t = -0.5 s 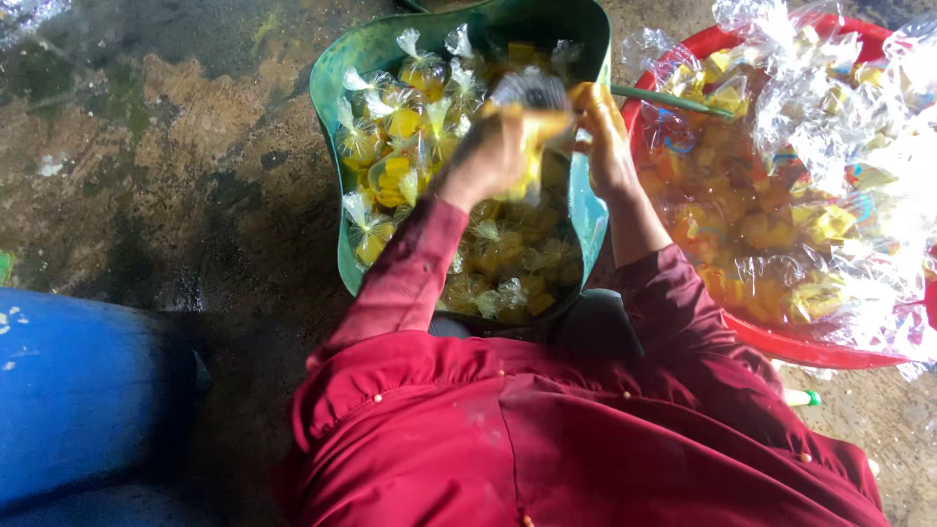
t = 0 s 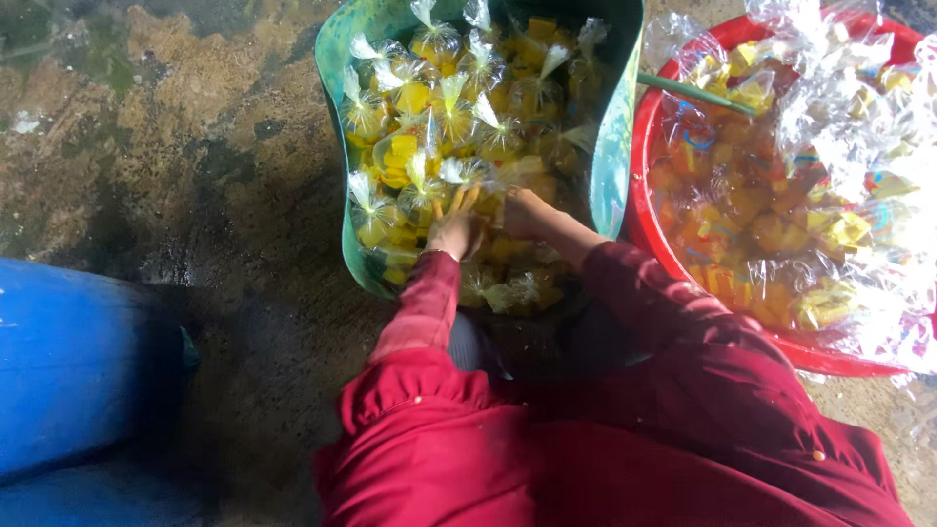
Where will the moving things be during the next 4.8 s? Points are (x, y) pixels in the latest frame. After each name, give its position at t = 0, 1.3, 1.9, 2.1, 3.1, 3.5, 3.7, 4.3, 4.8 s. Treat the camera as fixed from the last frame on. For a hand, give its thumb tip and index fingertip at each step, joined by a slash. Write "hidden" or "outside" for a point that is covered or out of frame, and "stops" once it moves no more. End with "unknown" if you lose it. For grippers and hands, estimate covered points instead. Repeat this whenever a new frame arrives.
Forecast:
clear plastic bag of yellow tofu: (495, 242) (500, 206) (535, 197) (529, 201) (583, 87) (571, 230) (525, 219) (497, 209) (492, 218)
left hand: (483, 226)/(491, 216) (458, 167)/(465, 162) (550, 166)/(517, 116) (532, 149)/(527, 125) (586, 129)/(590, 109) (538, 131)/(547, 127) (508, 134)/(517, 121) (490, 163)/(484, 153) (481, 184)/(484, 177)
right hand: (488, 219)/(485, 208) (530, 157)/(513, 151) (495, 138)/(502, 126) (499, 140)/(491, 112) (595, 192)/(589, 207) (575, 170)/(568, 144) (562, 164)/(546, 141) (496, 188)/(500, 178) (478, 181)/(479, 169)

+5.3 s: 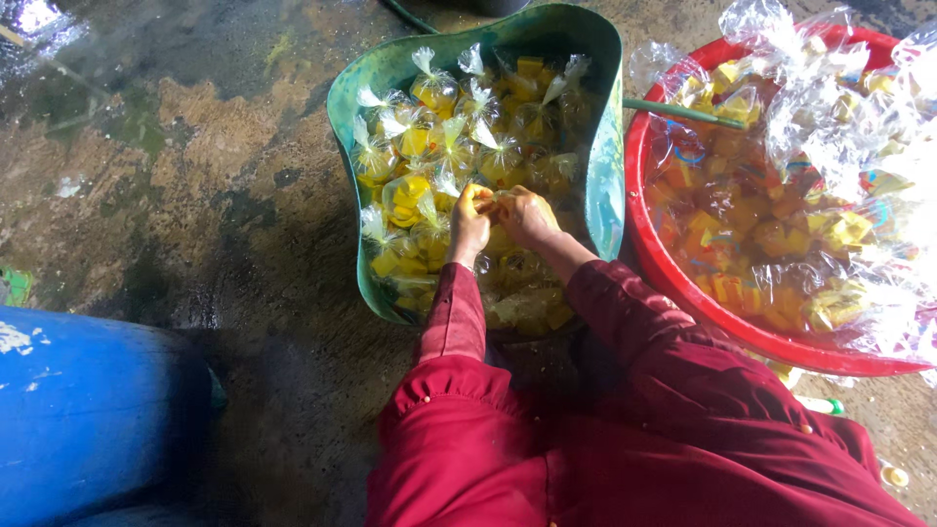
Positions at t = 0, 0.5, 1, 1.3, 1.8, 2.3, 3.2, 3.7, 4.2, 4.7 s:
clear plastic bag of yellow tofu: (501, 239) (505, 231) (507, 233) (498, 230) (512, 235) (516, 233) (516, 90) (529, 119) stops
pair of knotted bags of yellow tofu: hidden hidden hidden hidden hidden hidden hidden (493, 198) (407, 188) (421, 207)
untied printed bag of yellow tofu: hidden hidden hidden hidden hidden hidden hidden (792, 303) (760, 256) (745, 224)
left hand: (498, 203)/(492, 189) (497, 200)/(490, 176) (506, 202)/(490, 182) (492, 204)/(480, 188) (507, 214)/(514, 207) (507, 211)/(506, 204) (542, 227)/(539, 225) (460, 148)/(458, 159) (366, 153)/(354, 148) (567, 205)/(567, 193)
right hand: (492, 204)/(484, 198) (497, 197)/(496, 182) (504, 193)/(503, 189) (498, 205)/(502, 221) (504, 209)/(505, 223) (508, 204)/(505, 211) (544, 55)/(537, 70) (794, 280)/(783, 286) (714, 242)/(732, 233) (777, 172)/(768, 172)

